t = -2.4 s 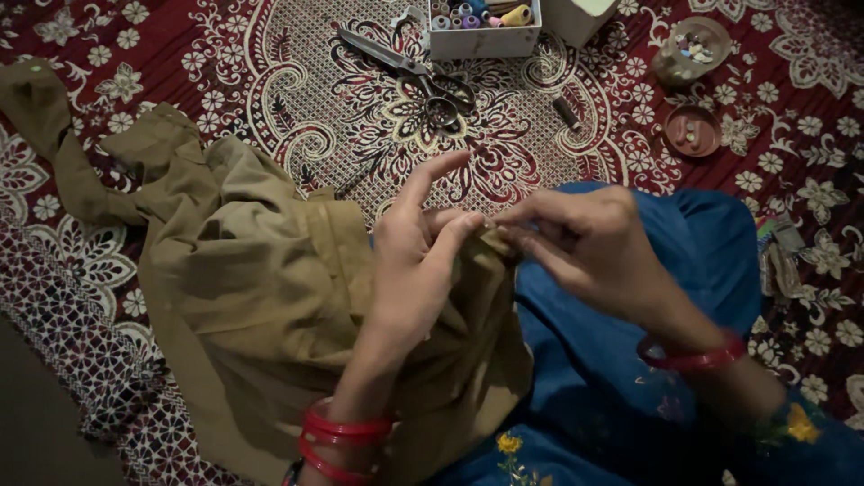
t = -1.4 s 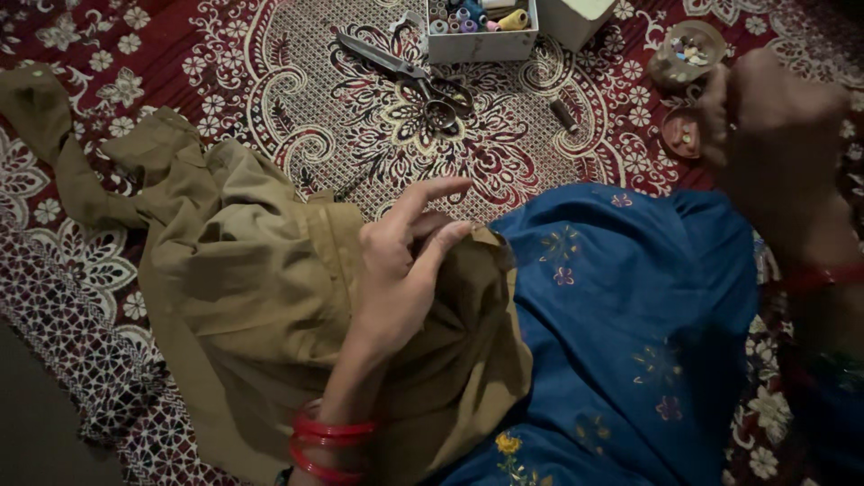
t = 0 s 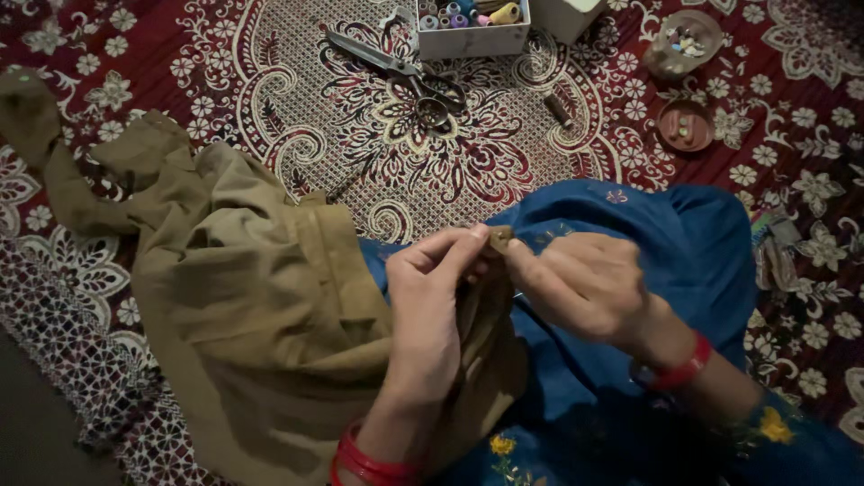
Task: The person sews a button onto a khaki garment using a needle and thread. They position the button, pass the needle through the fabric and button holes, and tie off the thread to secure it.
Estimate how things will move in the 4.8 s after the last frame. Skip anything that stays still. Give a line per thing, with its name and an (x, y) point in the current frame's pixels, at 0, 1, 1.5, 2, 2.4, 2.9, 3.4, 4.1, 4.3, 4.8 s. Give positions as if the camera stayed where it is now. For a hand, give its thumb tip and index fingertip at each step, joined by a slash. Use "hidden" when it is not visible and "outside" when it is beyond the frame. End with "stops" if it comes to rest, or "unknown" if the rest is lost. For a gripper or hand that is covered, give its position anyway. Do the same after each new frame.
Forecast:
sewing needle with thread: hidden (522, 223) (522, 229) (521, 235) (527, 257) (535, 252) (521, 250) hidden hidden hidden
small khaki button: (501, 236) (509, 234) (510, 234) (513, 236) (525, 261) (532, 254) (519, 246) hidden hidden hidden
left hand: (476, 237)/(494, 242) (489, 232)/(503, 237) (492, 229)/(505, 237) (495, 233)/(510, 240) (514, 246)/(526, 257) (513, 255)/(534, 254) (502, 243)/(517, 236) (496, 242)/(513, 238) (489, 239)/(506, 235) (485, 236)/(500, 244)
right hand: (509, 258)/(506, 246) (547, 212)/(542, 205) (550, 221)/(541, 211) (553, 221)/(542, 216) (550, 239)/(539, 234) (557, 239)/(555, 233) (570, 233)/(583, 213) (514, 271)/(507, 243) (521, 268)/(504, 252) (506, 260)/(496, 245)

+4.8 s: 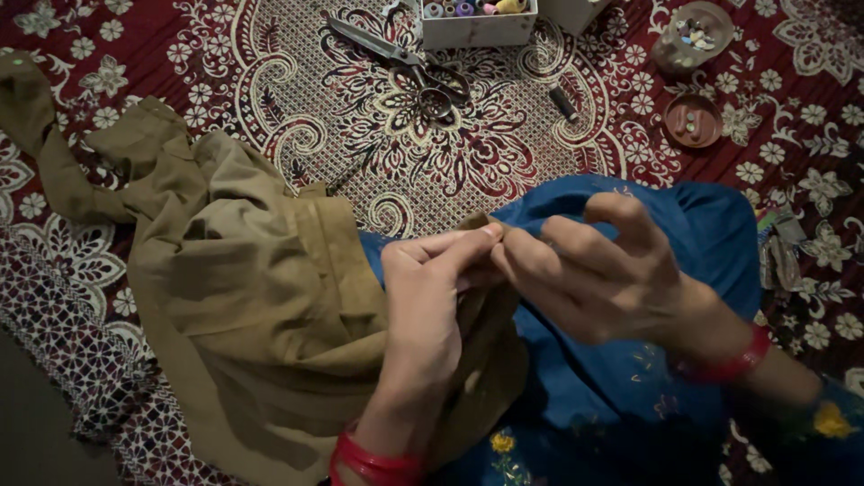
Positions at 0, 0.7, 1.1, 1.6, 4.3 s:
small khaki button: hidden (476, 202) (473, 204) (474, 206) (420, 244)
left hand: (490, 231)/(505, 240) (449, 208)/(462, 196) (447, 212)/(459, 200) (447, 215)/(462, 202) (400, 244)/(408, 243)
right hand: (513, 256)/(503, 241) (554, 255)/(546, 253) (499, 437)/(488, 435) (535, 246)/(539, 233) (804, 61)/(797, 53)

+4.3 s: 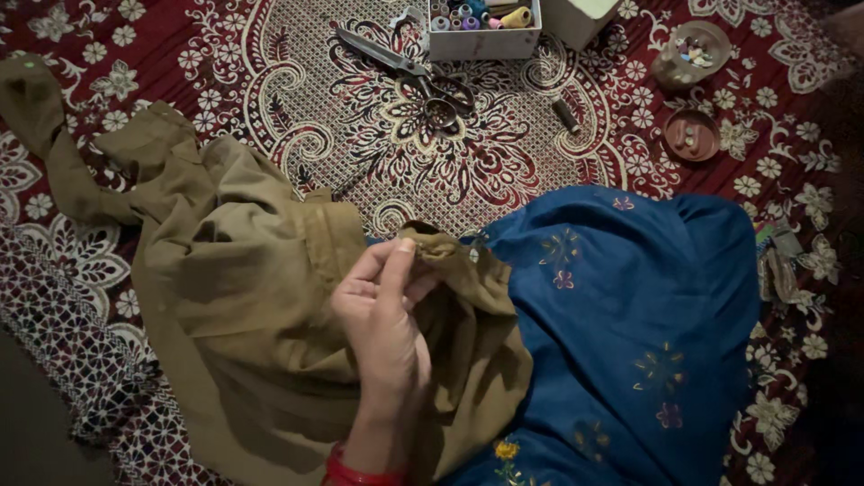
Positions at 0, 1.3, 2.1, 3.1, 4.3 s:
sewing needle with thread: hidden (519, 249) hidden (539, 266) hidden
small khaki button: (424, 248) (469, 225) hidden (484, 246) hidden
left hand: (405, 249)/(412, 248) (452, 216)/(458, 217) (459, 220)/(466, 219) (467, 231)/(474, 231) (480, 242)/(480, 236)
right hand: (802, 74)/(795, 66) (536, 251)/(528, 247) (546, 256)/(551, 267) (540, 242)/(538, 255) (522, 246)/(547, 249)

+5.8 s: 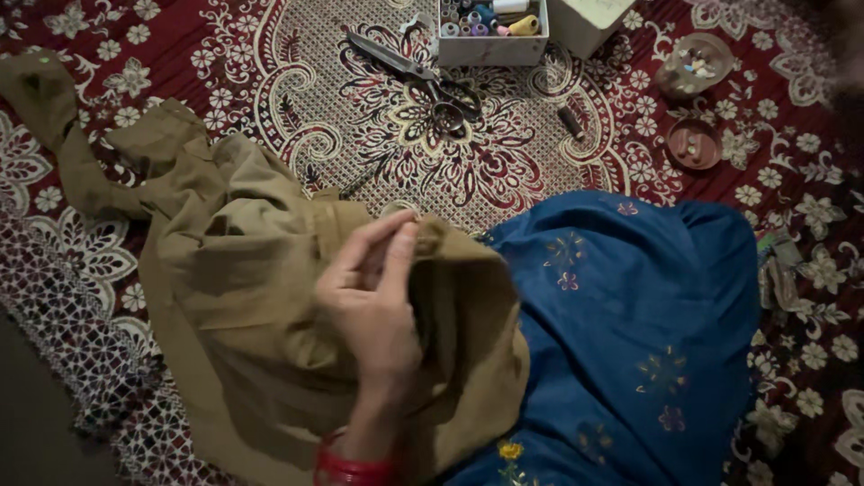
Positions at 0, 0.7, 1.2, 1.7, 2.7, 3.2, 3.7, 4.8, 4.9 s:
left hand: (407, 232)/(406, 213) (479, 244)/(465, 205) (501, 243)/(499, 221) (453, 230)/(445, 200) (479, 228)/(474, 210) (480, 239)/(479, 220) (393, 221)/(385, 202) (456, 220)/(469, 221) (423, 206)/(436, 204)

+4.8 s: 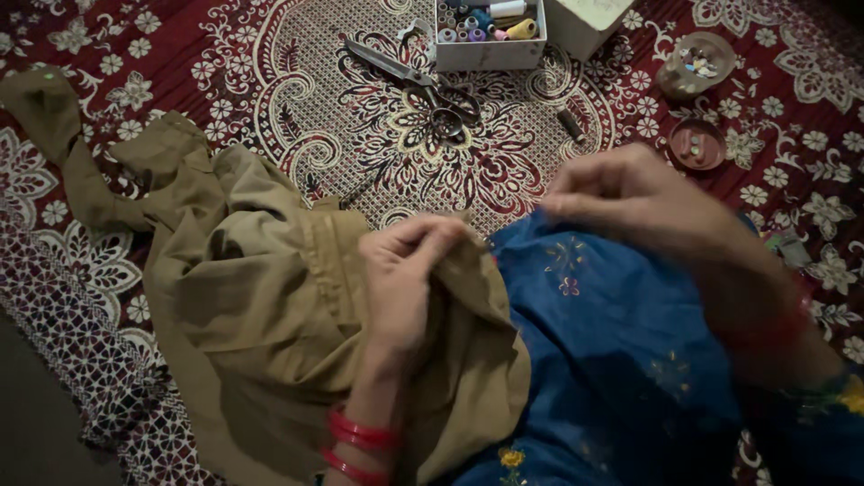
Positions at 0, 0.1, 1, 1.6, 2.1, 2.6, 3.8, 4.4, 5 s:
small khaki button: hidden hidden hidden hidden (511, 271) (512, 269) (507, 239) (507, 233) (515, 234)
left hand: (452, 228)/(465, 229) (418, 214)/(431, 212) (397, 215)/(392, 195) (487, 274)/(484, 244) (493, 275)/(487, 251) (490, 274)/(479, 246) (492, 241)/(474, 220) (494, 238)/(472, 222) (498, 233)/(471, 215)
right hand: (552, 210)/(547, 223) (574, 183)/(572, 199) (793, 27)/(790, 67) (542, 263)/(538, 246) (548, 298)/(547, 273) (545, 302)/(544, 277) (527, 266)/(529, 253) (525, 254)/(524, 248) (526, 245)/(529, 241)

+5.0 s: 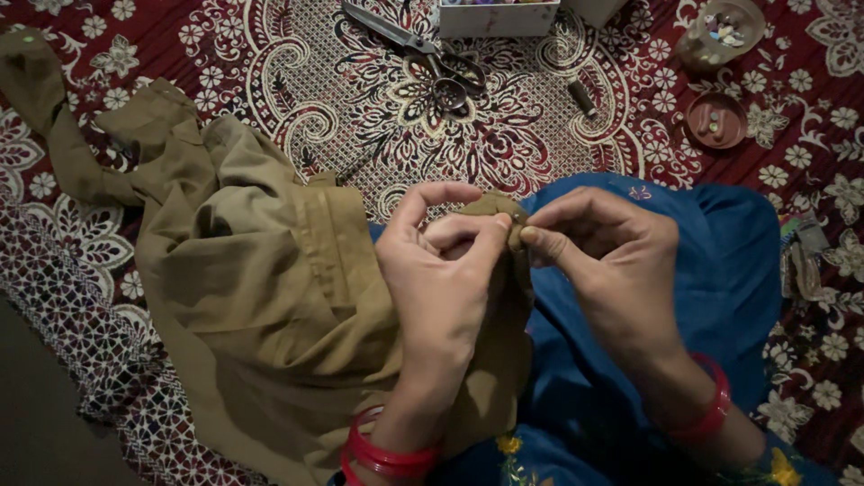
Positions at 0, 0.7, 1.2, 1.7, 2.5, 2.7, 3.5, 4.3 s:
khaki garment: (311, 296) (311, 295) (302, 303) (302, 307) (295, 313) (296, 311) (300, 311) (293, 311)
small khaki button: (518, 219) (518, 227) (520, 237) hidden hidden hidden (508, 233) hidden
left hand: (500, 217)/(472, 197) (504, 225)/(470, 188) (503, 231)/(465, 178) (498, 232)/(461, 174) (511, 234)/(474, 183) (501, 233)/(469, 179) (493, 226)/(456, 191) (479, 211)/(441, 183)
right hand: (530, 230)/(534, 226) (567, 210)/(574, 192) (530, 236)/(533, 219) (529, 263)/(531, 227) (570, 192)/(527, 199) (559, 237)/(527, 236) (516, 260)/(536, 233) (616, 171)/(620, 167)

